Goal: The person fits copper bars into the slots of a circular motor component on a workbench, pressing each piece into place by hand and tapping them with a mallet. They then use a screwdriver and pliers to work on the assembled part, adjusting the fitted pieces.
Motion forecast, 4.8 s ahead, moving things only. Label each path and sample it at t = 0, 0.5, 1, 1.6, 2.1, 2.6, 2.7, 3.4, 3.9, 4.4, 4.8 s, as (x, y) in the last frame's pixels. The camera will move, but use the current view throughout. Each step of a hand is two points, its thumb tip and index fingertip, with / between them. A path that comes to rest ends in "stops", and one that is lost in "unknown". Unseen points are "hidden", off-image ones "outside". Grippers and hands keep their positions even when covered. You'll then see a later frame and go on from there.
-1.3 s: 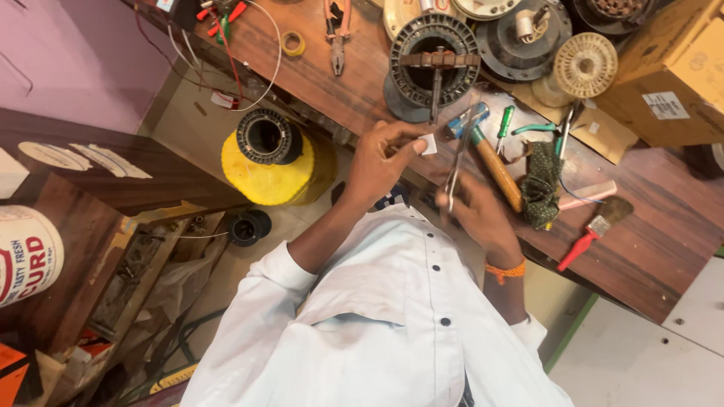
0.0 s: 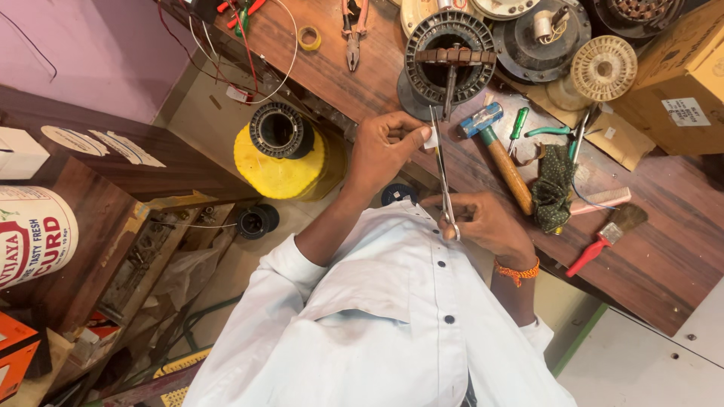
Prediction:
steel scissors: (443, 181) (446, 182) (479, 150) (435, 179) (438, 182) (439, 168) (424, 159) (401, 92) stops
small white insulation paper piece: (431, 138) (431, 138) (434, 119) (422, 129) (421, 139) (415, 125) (389, 113) (356, 101) (362, 88) (363, 82) (363, 82)
copper-wound stator with shaft: (455, 57) (455, 57) (455, 57) (455, 57) (455, 57) (455, 57) (455, 57) (455, 57) (455, 57) (473, 62) (455, 44)
green-handled screwdriver: (517, 130) (517, 130) (517, 130) (517, 130) (517, 130) (517, 130) (517, 130) (517, 130) (521, 121) (568, 122) (532, 25)
left hand: (428, 132)/(429, 133) (427, 131)/(429, 135) (423, 124)/(421, 121) (416, 128)/(419, 122) (415, 137)/(420, 133) (406, 122)/(411, 118) (385, 111)/(392, 109) (356, 102)/(350, 95) (360, 87)/(354, 73) (461, 96)/(459, 63) (449, 72)/(446, 52)
right hand: (437, 237)/(427, 205) (442, 236)/(431, 209) (448, 207)/(447, 182) (437, 237)/(424, 207) (436, 241)/(424, 215) (434, 226)/(429, 208) (423, 207)/(420, 190) (431, 136)/(433, 134) (517, 119)/(535, 103) (584, 112)/(588, 107) (524, 29)/(551, 4)

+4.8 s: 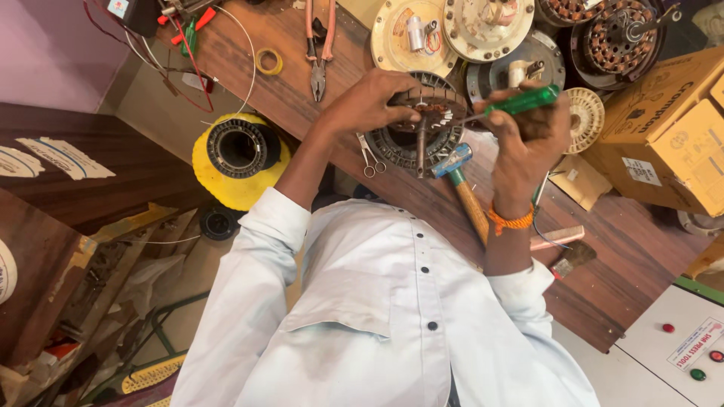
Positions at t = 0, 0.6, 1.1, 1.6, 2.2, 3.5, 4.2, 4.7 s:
green-handled screwdriver: (500, 109) (461, 79) (498, 97) (493, 105) (458, 95) (467, 102) (487, 107) (480, 105)
left hand: (417, 120)/(415, 98) (424, 114)/(428, 84) (428, 114)/(434, 88) (415, 114)/(417, 94) (421, 122)/(431, 91) (429, 117)/(438, 95) (428, 116)/(437, 94) (425, 114)/(433, 89)
right hand: (493, 107)/(522, 85) (459, 86)/(473, 37) (489, 98)/(550, 55) (484, 110)/(550, 71) (451, 103)/(460, 85) (459, 103)/(469, 93) (486, 108)/(513, 82) (480, 106)/(502, 90)

